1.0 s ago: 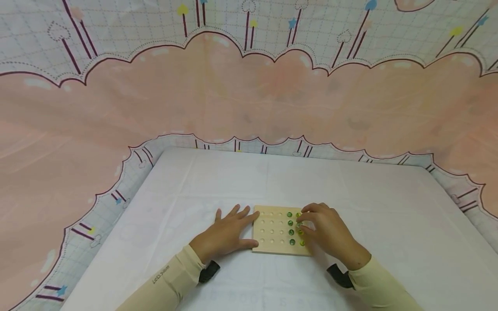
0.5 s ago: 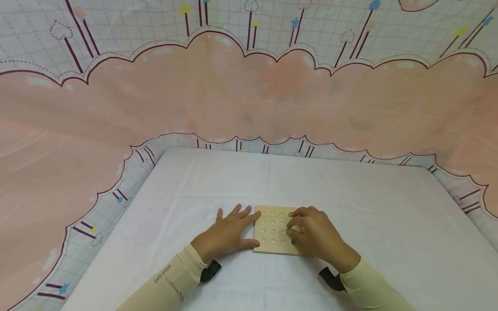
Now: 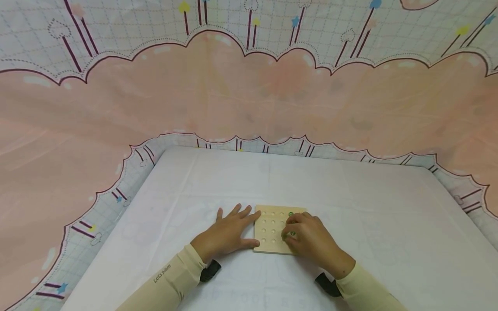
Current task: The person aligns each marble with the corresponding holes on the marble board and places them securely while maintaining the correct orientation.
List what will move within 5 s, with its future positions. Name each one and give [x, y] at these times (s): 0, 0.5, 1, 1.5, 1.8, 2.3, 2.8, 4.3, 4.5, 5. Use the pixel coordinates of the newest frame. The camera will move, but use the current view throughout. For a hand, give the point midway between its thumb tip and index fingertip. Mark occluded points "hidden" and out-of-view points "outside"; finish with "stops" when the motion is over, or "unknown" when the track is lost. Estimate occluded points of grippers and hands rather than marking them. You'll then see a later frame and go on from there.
right hand: [279, 239] [278, 243] [278, 242] [281, 240] [285, 239] [300, 238] [312, 239] [321, 242] stops

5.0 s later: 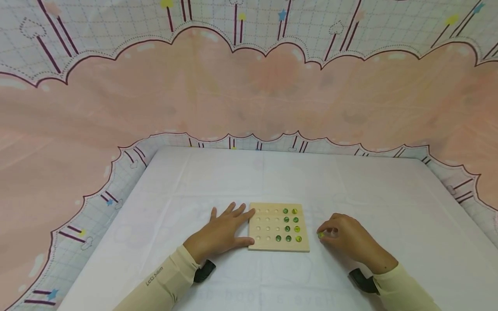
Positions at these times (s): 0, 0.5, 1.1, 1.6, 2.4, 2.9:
yellow-green glass marble: [321, 234] [315, 233] [301, 225] [288, 223] [277, 228] hidden
right hand: [313, 237] [307, 235] [294, 229] [282, 226] [269, 229] unknown

